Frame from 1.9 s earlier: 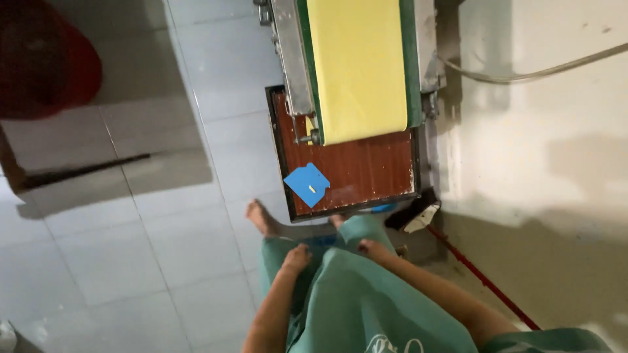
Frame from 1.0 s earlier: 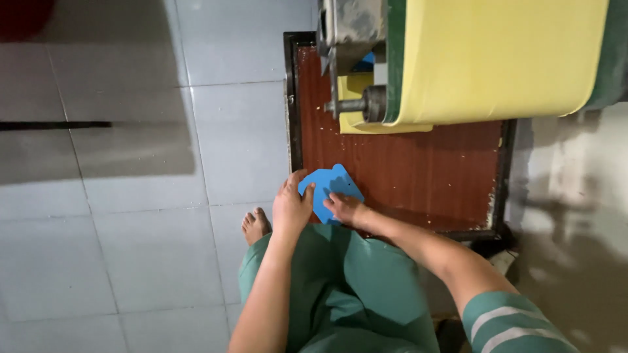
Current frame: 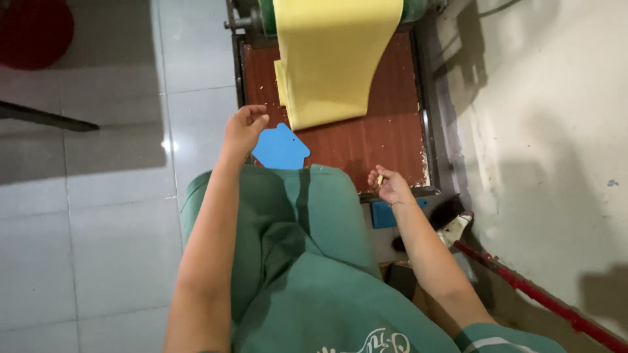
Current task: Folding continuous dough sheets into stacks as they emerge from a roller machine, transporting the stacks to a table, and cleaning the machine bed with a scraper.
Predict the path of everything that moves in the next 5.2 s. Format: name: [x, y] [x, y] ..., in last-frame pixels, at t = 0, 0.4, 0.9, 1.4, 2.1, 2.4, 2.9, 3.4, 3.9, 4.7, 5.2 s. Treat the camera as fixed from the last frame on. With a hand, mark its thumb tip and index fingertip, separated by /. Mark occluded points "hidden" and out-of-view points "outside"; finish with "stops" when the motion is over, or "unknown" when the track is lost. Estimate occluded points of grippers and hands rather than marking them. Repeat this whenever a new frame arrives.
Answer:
long yellow dough sheet: [332, 59] [332, 59] [329, 54] [334, 59] [331, 24] [334, 40] [334, 51] [333, 50] [322, 22] [324, 22] [325, 44]
small yellow dough scrap: [380, 180] [355, 153] hidden hidden hidden hidden hidden hidden hidden hidden hidden
left hand: [266, 119]/[264, 110] [282, 110]/[281, 104] [301, 123]/[294, 125] [300, 139]/[295, 145] [300, 58]/[296, 54] [297, 74]/[291, 84] [298, 102]/[292, 102] [289, 78]/[280, 76] [289, 54]/[271, 58] [302, 50]/[301, 54] [298, 78]/[291, 89]
right hand: [377, 171]/[377, 166] [355, 141]/[354, 141] [359, 110]/[371, 119] [361, 128]/[365, 132] [377, 52]/[388, 36] [367, 82]/[375, 84] [361, 109]/[365, 108] [357, 124]/[366, 109] [384, 48]/[404, 51] [380, 33]/[385, 27] [366, 62]/[368, 62]

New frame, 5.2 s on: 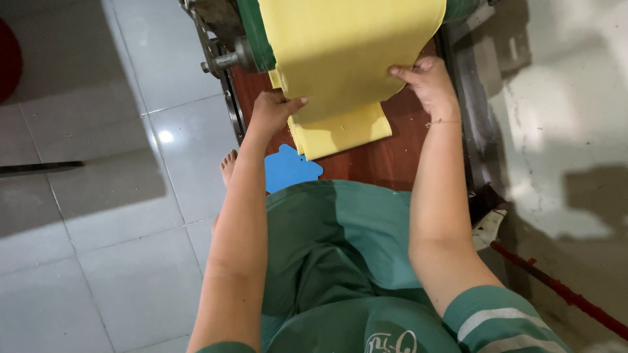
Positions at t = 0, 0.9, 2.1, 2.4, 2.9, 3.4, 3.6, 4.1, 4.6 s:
left hand: [306, 100]/[298, 113] [307, 140]/[294, 138] [312, 80]/[311, 73] [316, 81]/[314, 72] [310, 101]/[293, 116] [310, 126]/[299, 125] [309, 140]/[299, 137] [301, 156]/[294, 150] [304, 99]/[265, 74]
right hand: [389, 70]/[391, 68] [373, 117]/[384, 114] [399, 52]/[409, 37] [401, 61]/[407, 47] [380, 93]/[395, 93] [375, 126]/[385, 121] [372, 136]/[384, 126] [379, 134]/[388, 125] [387, 84]/[403, 59]

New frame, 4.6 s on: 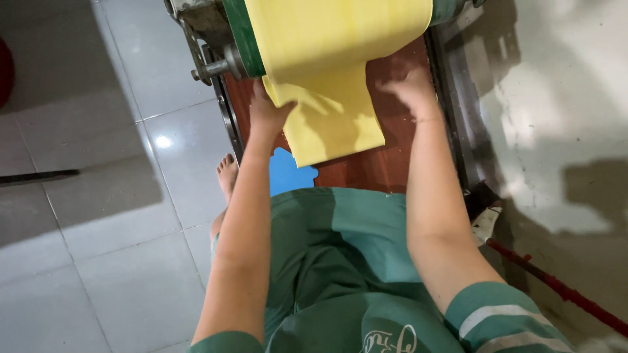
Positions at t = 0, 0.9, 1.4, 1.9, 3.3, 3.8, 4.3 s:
left hand: [295, 100]/[256, 76] [301, 89]/[299, 84] [305, 109]/[289, 108] [307, 139]/[295, 136] [298, 92]/[267, 70] [306, 91]/[303, 93] [304, 84]/[306, 79]
right hand: [377, 84]/[392, 59] [400, 58]/[403, 42] [379, 87]/[416, 87] [376, 117]/[386, 118] [383, 68]/[398, 40] [394, 63]/[402, 51] [400, 67]/[406, 57]

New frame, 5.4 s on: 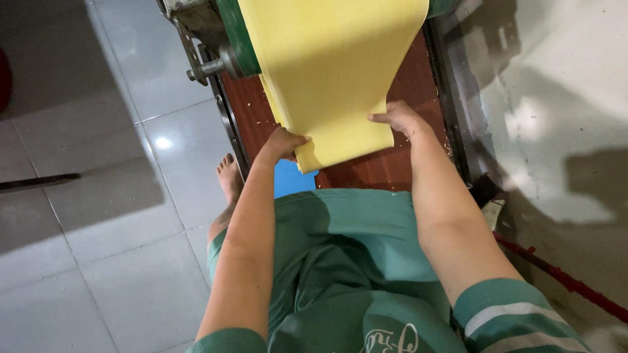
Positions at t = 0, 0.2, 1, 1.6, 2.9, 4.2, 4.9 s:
left hand: [310, 138]/[296, 138] [306, 150]/[298, 152] [289, 96]/[256, 65] [295, 79]/[297, 74] [311, 133]/[298, 137] [295, 88]/[274, 64] [296, 79]/[290, 101]
right hand: [371, 117]/[386, 121] [367, 125]/[381, 127] [372, 75]/[395, 49] [396, 47]/[403, 35] [368, 112]/[375, 112] [387, 53]/[403, 34] [405, 48]/[403, 36]

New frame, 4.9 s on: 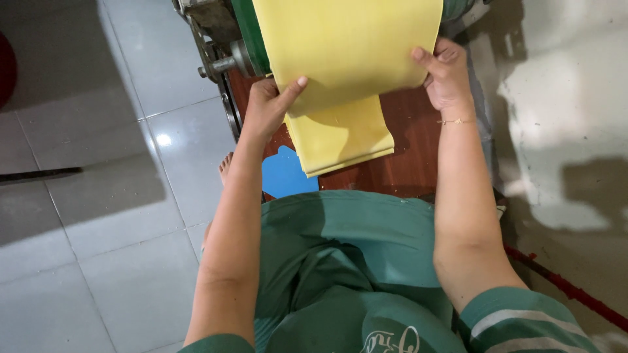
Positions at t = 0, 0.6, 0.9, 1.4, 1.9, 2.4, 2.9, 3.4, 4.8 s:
long yellow dough sheet: [343, 78] [342, 83] [337, 83] [332, 110] [331, 114] [331, 119] [339, 119] [337, 119] [346, 139]
left hand: [304, 79]/[298, 101] [314, 129]/[295, 125] [318, 138]/[306, 138] [284, 138]/[284, 147] [309, 128]/[292, 135] [308, 122]/[296, 137] [318, 114]/[300, 127] [316, 121]/[283, 119] [315, 123]/[304, 136]
right hand: [412, 51]/[411, 40] [370, 108]/[388, 111] [389, 123]/[391, 118] [397, 119]/[394, 116] [356, 115]/[374, 107] [358, 113]/[376, 108] [358, 106]/[367, 102] [357, 112]/[369, 104] [361, 106]/[388, 105]

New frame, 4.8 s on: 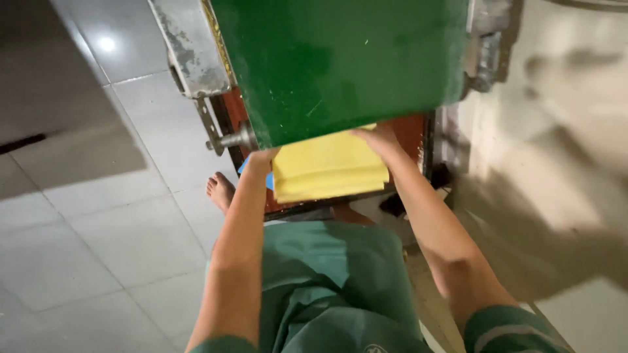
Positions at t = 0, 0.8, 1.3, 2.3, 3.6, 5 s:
long yellow dough sheet: [329, 161] outside outside outside outside outside
left hand: [302, 150]/[290, 149] outside outside outside unknown
right hand: [345, 133]/[369, 122] outside outside outside unknown

